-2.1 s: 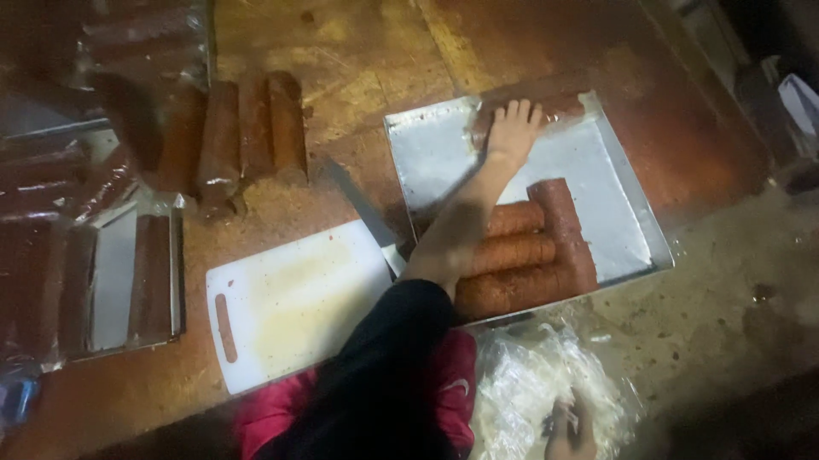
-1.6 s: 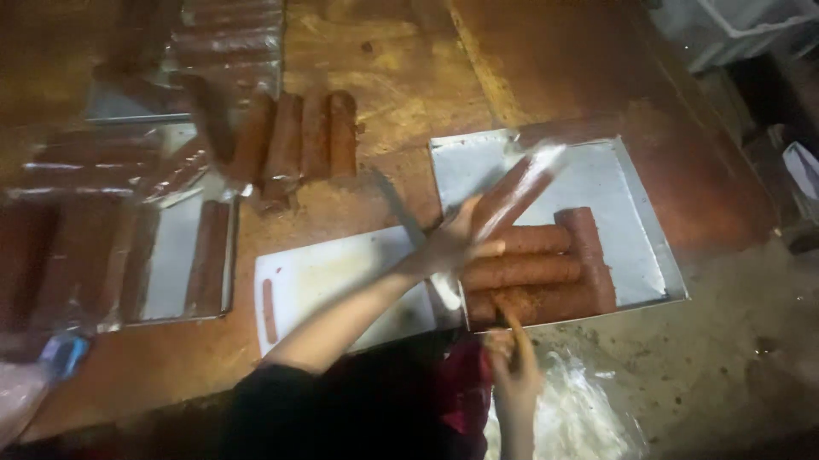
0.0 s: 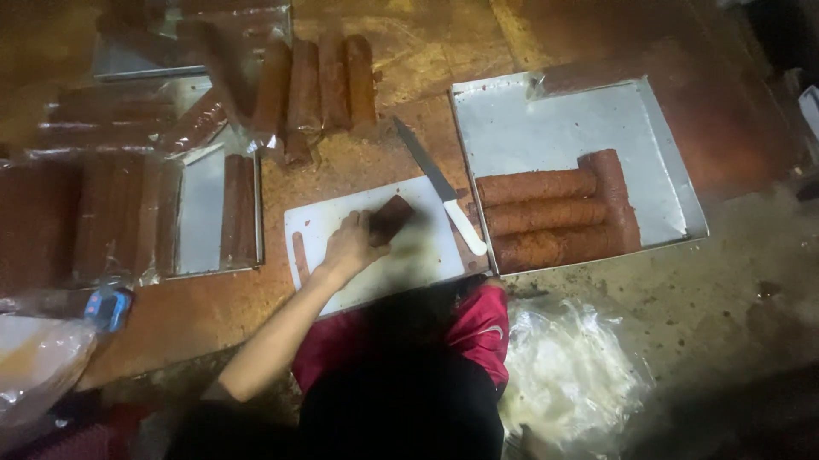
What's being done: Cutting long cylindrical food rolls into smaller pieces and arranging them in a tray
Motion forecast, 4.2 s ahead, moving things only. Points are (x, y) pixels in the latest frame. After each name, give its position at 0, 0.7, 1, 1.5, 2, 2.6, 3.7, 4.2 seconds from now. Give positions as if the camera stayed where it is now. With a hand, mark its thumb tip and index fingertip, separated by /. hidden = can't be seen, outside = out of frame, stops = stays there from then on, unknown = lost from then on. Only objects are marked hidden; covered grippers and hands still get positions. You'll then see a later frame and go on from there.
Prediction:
white-handled kitchen knife: (443, 189) (445, 188) (471, 232) (448, 298) (423, 236) (441, 300) (434, 324) (412, 283)
long brown food roll: (374, 230) (389, 241) stops
left hand: (389, 251)/(369, 221) (406, 258)/(400, 227) (412, 250)/(402, 222) (421, 246)/(419, 227) (422, 244)/(422, 230) (410, 251)/(415, 227) (407, 249)/(408, 228) (400, 251)/(401, 233)

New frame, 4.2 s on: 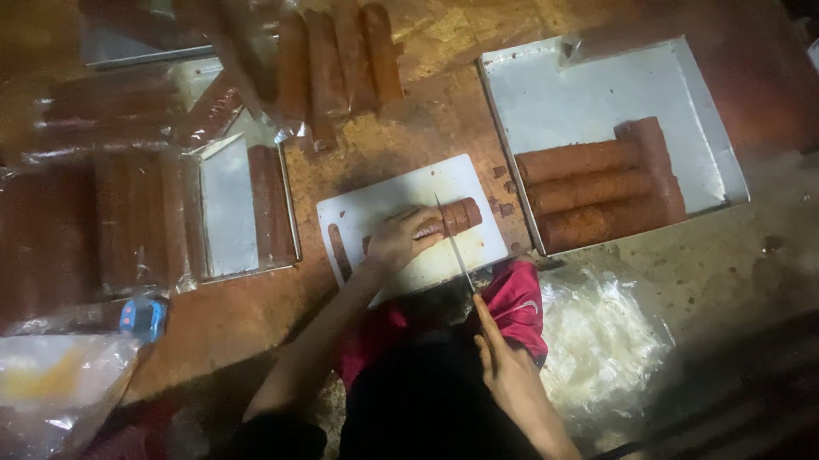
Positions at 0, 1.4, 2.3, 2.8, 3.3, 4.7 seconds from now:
white-handled kitchen knife: (465, 271) (422, 206) (450, 292) (437, 277) (443, 298) (392, 232)
left hand: (440, 237)/(439, 218) (429, 239)/(427, 224) (422, 247)/(417, 231) (418, 244)/(413, 225) (407, 255)/(403, 235) (395, 258)/(395, 241)
right hand: (476, 339)/(477, 292) (432, 262)/(432, 224) (465, 362)/(461, 313) (446, 335)/(447, 293) (462, 370)/(457, 319) (406, 288)/(400, 243)

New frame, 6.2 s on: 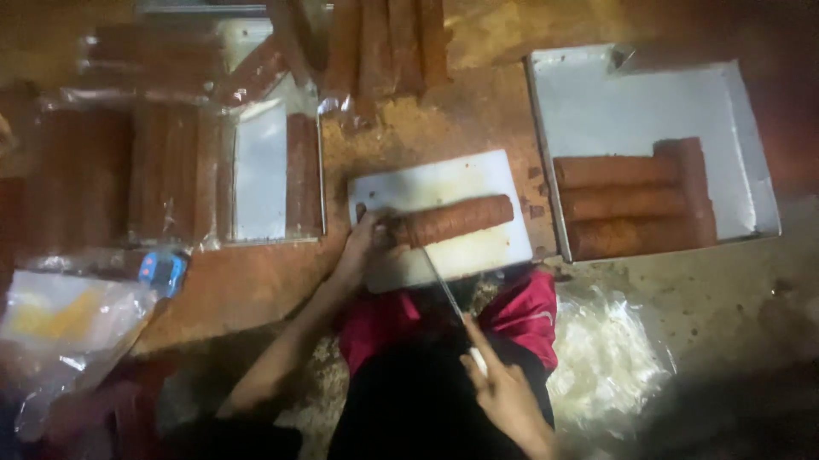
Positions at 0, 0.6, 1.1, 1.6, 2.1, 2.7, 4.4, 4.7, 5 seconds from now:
white-handled kitchen knife: (452, 302) (508, 166) (508, 166) (508, 166) (508, 166) (508, 166) (508, 166) (508, 166) (514, 162)
long brown food roll: (447, 222) (442, 223) (723, 150) (701, 192) (723, 191) stops
long brown food roll: (680, 54) (680, 54) (680, 54) (680, 54) (674, 54) (676, 118) (430, 221) (438, 218) (448, 220)
left hand: (399, 241)/(394, 215) (426, 256)/(403, 215) (664, 128)/(679, 89) (703, 133)/(715, 132) (687, 47)/(688, 39) (644, 169)/(610, 137) (451, 236)/(433, 203) (457, 234)/(445, 203) (463, 234)/(457, 199)
right hand: (469, 354)/(471, 311) (489, 243)/(495, 194) (694, 202)/(779, 185) (723, 266)/(737, 254) (707, 302)/(762, 289) (657, 233)/(675, 207) unknown

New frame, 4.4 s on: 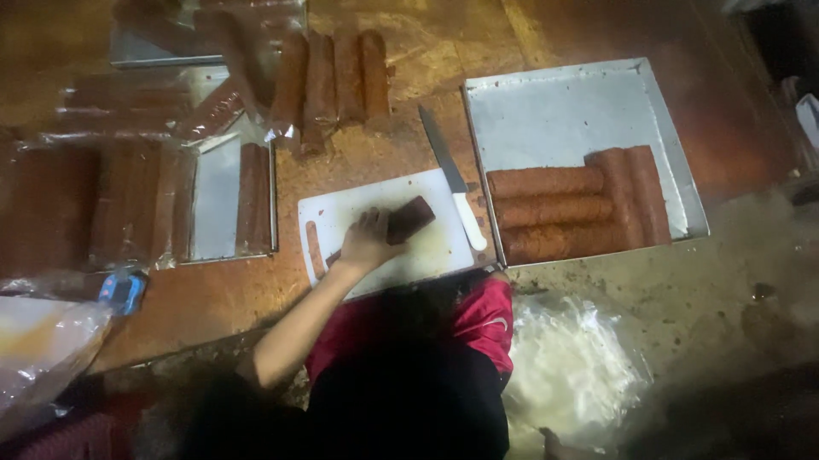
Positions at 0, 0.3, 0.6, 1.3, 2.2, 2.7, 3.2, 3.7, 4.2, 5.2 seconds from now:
white-handled kitchen knife: (454, 181) (454, 181) (459, 177) (461, 271) (448, 283) (440, 266) (413, 198) (436, 278) (401, 198) (402, 247)
left hand: (405, 248)/(388, 218) (409, 245)/(398, 217) (416, 245)/(408, 212) (430, 234)/(431, 217) (431, 230)/(429, 217) (420, 235)/(417, 219) (421, 236)/(418, 218) (406, 242)/(408, 224) (410, 238)/(409, 226) (398, 242)/(397, 229)

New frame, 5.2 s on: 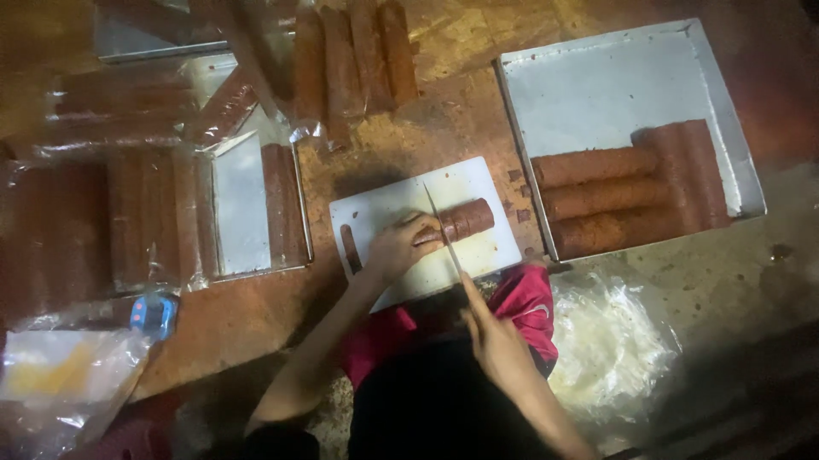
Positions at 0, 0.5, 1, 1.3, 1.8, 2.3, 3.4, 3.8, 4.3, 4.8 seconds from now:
white-handled kitchen knife: (452, 253) (466, 304) (453, 287) (424, 223) (459, 309) (412, 238) (391, 227) (429, 314) (396, 270) (402, 284)
left hand: (439, 243)/(436, 228) (441, 239)/(436, 228) (425, 254)/(424, 237) (426, 246)/(424, 229) (421, 256)/(416, 225) (416, 256)/(409, 235) (399, 260)/(397, 241) (399, 269)/(393, 244) (388, 270)/(384, 251) (390, 259)/(383, 244)
right hand: (463, 314)/(463, 266) (476, 365)/(476, 320) (470, 358)/(469, 311) (434, 279)/(434, 236) (470, 379)/(464, 330) (430, 301)/(424, 260) (405, 279)/(398, 235) (446, 373)/(443, 330) (417, 327)/(411, 284) (428, 345)/(417, 300)

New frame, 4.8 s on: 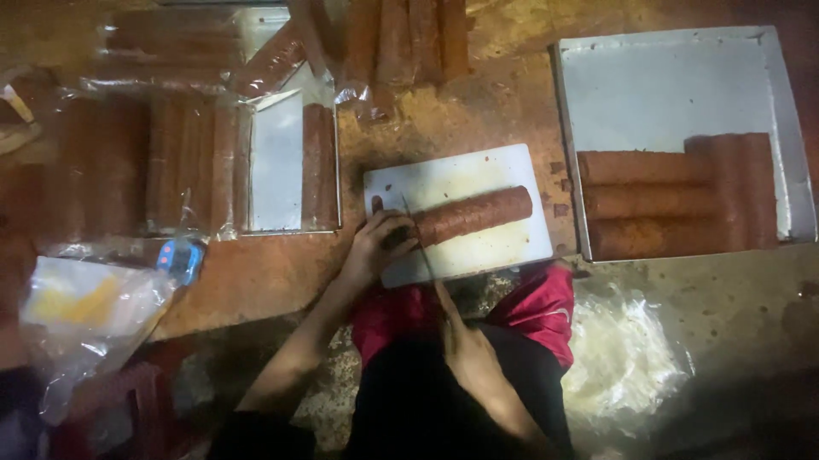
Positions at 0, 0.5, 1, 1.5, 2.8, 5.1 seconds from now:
white-handled kitchen knife: (427, 264) (537, 199) (539, 164) stops
long brown food roll: (467, 216) (469, 218) (490, 221) outside outside outside
long brown food roll: (320, 166) (320, 166) (320, 166) (320, 166) (323, 163) (459, 255)
left hand: (417, 239)/(413, 222) (420, 249)/(413, 212) (449, 246)/(439, 204) (772, 129)/outside (333, 156)/(299, 141) (427, 212)/(438, 217)
right hand: (445, 329)/(440, 283) (531, 250)/(542, 256) (520, 236)/(522, 185) (795, 227)/outside (625, 342)/(626, 333) (498, 237)/(486, 225)

